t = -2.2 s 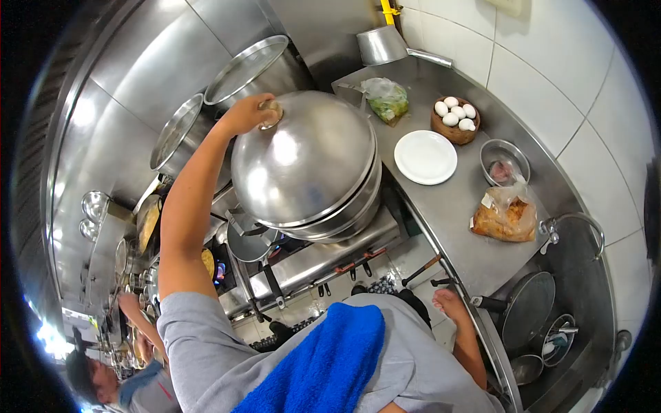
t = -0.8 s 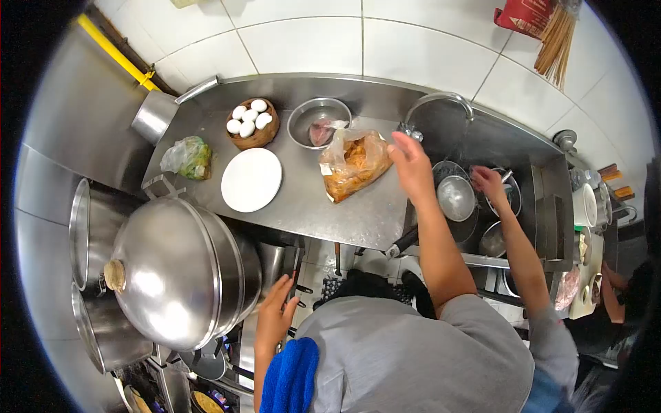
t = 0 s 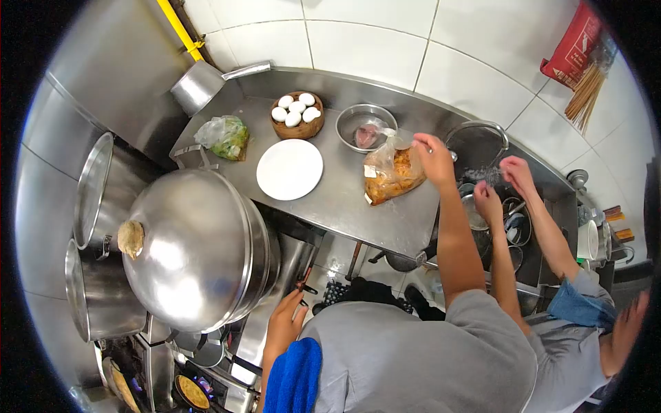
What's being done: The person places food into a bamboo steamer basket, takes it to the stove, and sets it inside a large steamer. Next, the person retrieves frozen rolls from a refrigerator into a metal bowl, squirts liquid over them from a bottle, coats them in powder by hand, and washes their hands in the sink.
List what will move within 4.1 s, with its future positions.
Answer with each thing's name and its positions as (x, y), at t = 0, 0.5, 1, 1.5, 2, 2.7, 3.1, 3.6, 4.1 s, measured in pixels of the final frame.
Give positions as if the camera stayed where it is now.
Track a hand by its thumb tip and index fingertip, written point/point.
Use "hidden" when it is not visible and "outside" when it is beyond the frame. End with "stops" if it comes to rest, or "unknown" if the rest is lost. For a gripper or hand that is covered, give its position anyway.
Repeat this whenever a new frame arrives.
plastic bag of orange food: (393, 171) (393, 173) (389, 187) (397, 187) (395, 190) (356, 154) (347, 117) stops
steel bowl with raw meat: (367, 128) (367, 128) (367, 128) (367, 128) (393, 135) (423, 167) (420, 164) (403, 144) (403, 139)
left hand: (306, 307)/(301, 293) (306, 313)/(302, 300) (309, 314)/(306, 300) (383, 179)/(368, 150) (376, 161)/(379, 152) (337, 118)/(340, 115) (324, 84)/(325, 80) (373, 141)/(374, 137) (408, 190)/(408, 187)
right hand: (415, 143)/(419, 134) (405, 151)/(420, 136) (416, 183)/(423, 175) (392, 131)/(394, 137) (411, 149)/(412, 153) (440, 186)/(439, 189) (438, 182)/(438, 187) (423, 158)/(422, 164) (458, 157)/(460, 153)

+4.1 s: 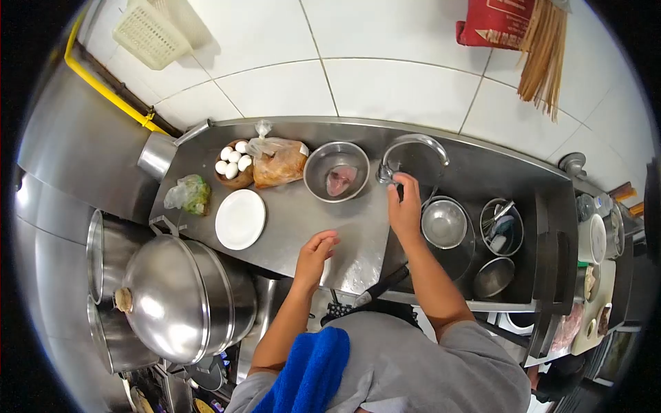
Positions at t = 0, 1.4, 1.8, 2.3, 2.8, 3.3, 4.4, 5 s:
small steel mixing bowl: (444, 223) (444, 223) (444, 223) (457, 224) (436, 215) (433, 203) (472, 260) (534, 345)
faucet lever handle: (393, 184) (396, 191) (396, 191) (396, 191) (396, 191) (396, 191) (385, 173) hidden
left hand: (328, 236)/(334, 231) (439, 177)/(453, 180) (410, 204)/(412, 204) (391, 196)/(392, 194) (383, 197)/(389, 195) (385, 192)/(391, 191) (382, 163)/(389, 159) (498, 292)/(498, 273)
right hand: (387, 185)/(393, 179) (451, 156)/(437, 159) (465, 253)/(459, 252) (460, 237)/(462, 239) (458, 223)/(457, 221) (453, 214)/(456, 212) (488, 269)/(495, 269) (535, 357)/(541, 357)

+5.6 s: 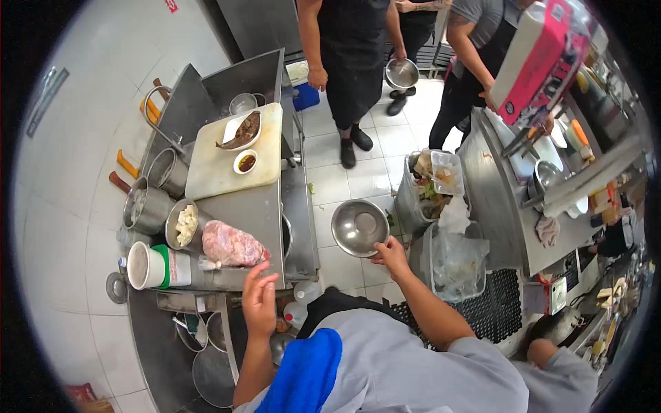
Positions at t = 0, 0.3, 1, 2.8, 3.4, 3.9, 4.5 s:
small steel mixing bowl: (359, 227) (349, 183) (335, 103) (352, 45) (370, 37) (365, 34) (335, 23)
left hand: (269, 282)/(275, 276) (270, 219)/(274, 215) (311, 95)/(309, 91) unknown
right hand: (375, 242)/(380, 244) (364, 196)/(370, 199) (351, 106)/(355, 108) (358, 44)/(360, 46) (375, 36)/(377, 38) (372, 33)/(374, 34) (343, 22)/(345, 23)

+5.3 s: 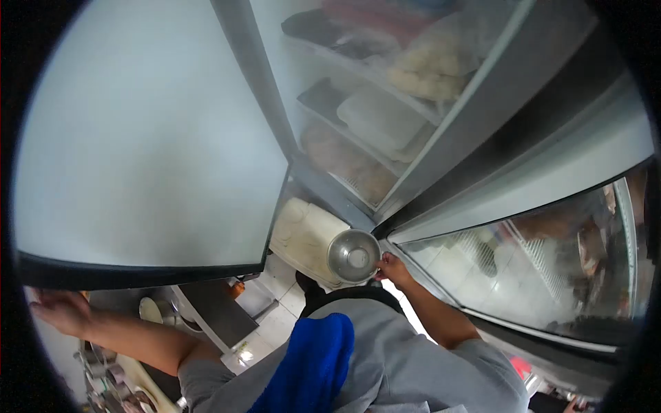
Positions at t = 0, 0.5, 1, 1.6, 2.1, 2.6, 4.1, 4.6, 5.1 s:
small steel mixing bowl: (353, 256) (325, 250) (323, 246) (329, 250) (338, 236) stops
freezer door: (150, 155) (138, 149) (178, 141) (170, 203) stops
translucent plastic container: hidden hidden (349, 76) (349, 76) (349, 76) (349, 70) (288, 227) (296, 255) (293, 231)
translucent plastic lid: hidden hidden hidden hidden (368, 61) (367, 68) (294, 231) (297, 257) (298, 247)
right hand: (374, 260)/(379, 262) (338, 250)/(341, 253) (338, 244)/(342, 246) (344, 248)/(348, 246) (347, 238)/(359, 232) (360, 57)/(372, 55) (322, 249)/(322, 231) (328, 268)/(326, 255) (324, 260)/(332, 254)

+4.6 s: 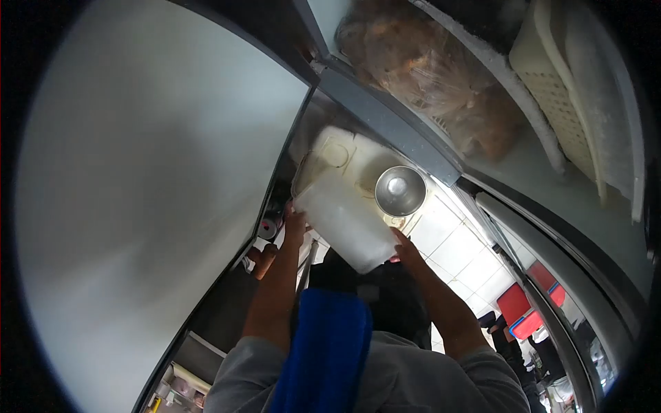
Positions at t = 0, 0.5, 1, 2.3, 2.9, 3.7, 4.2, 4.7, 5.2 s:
translucent plastic container: (345, 224) (337, 191) (346, 200) (346, 200) (346, 200) (346, 200) (349, 206) (349, 207) (341, 225)
translucent plastic lid: (345, 221) (345, 210) (329, 255) (320, 266) (317, 262) (348, 202) (347, 205) (347, 206) (339, 222)
bunch of white frozen rolls: hidden hidden (359, 217) (357, 215) (379, 212) (400, 187) stops
left hand: (307, 209)/(299, 198) (305, 213)/(298, 204) (288, 263)/(285, 256) (275, 264)/(277, 257) (275, 259)/(276, 250) (307, 190)/(306, 187) (306, 182)/(304, 168) (311, 173)/(314, 163) (295, 193)/(292, 184)
right hand: (397, 248)/(391, 225) (387, 231)/(395, 216) (379, 221)/(379, 210) (351, 236)/(349, 220) (376, 214)/(382, 205) (386, 232)/(395, 233) (383, 239)/(387, 236) (373, 245)/(371, 244) (384, 257)/(381, 255)

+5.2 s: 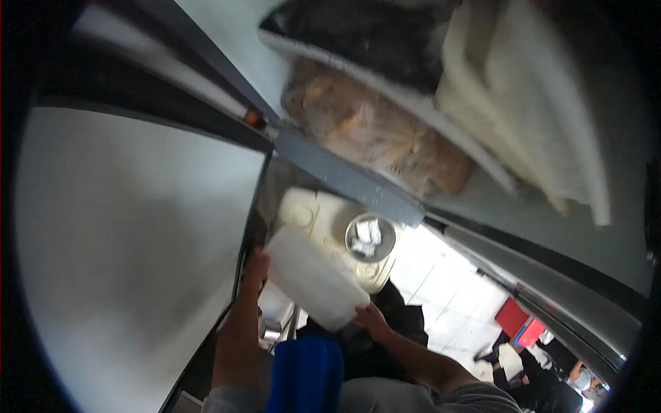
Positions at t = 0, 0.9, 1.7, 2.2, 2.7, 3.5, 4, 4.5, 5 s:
small steel mixing bowl: (370, 237) (370, 237) (366, 238) (360, 308) outside outside outside outside outside
freezer door: (139, 243) (139, 243) (139, 243) (90, 226) (219, 389) (174, 296) (174, 296) hidden hidden
translucent plastic container: (314, 281) (272, 35) hidden hidden hidden hidden hidden hidden hidden
translucent plastic lid: (314, 278) outside hidden hidden hidden hidden hidden hidden hidden
bunch of white frozen rolls: (367, 236) (367, 236) (364, 238) (361, 306) outside outside outside outside outside
left hand: (267, 255)/(264, 246) (120, 215)/(190, 128) (248, 299)/(242, 283) unknown
right hand: (360, 306)/(357, 304) (395, 326)/(377, 304) (380, 238)/(384, 236) (378, 277)/(376, 272) outside outside outside outside outside

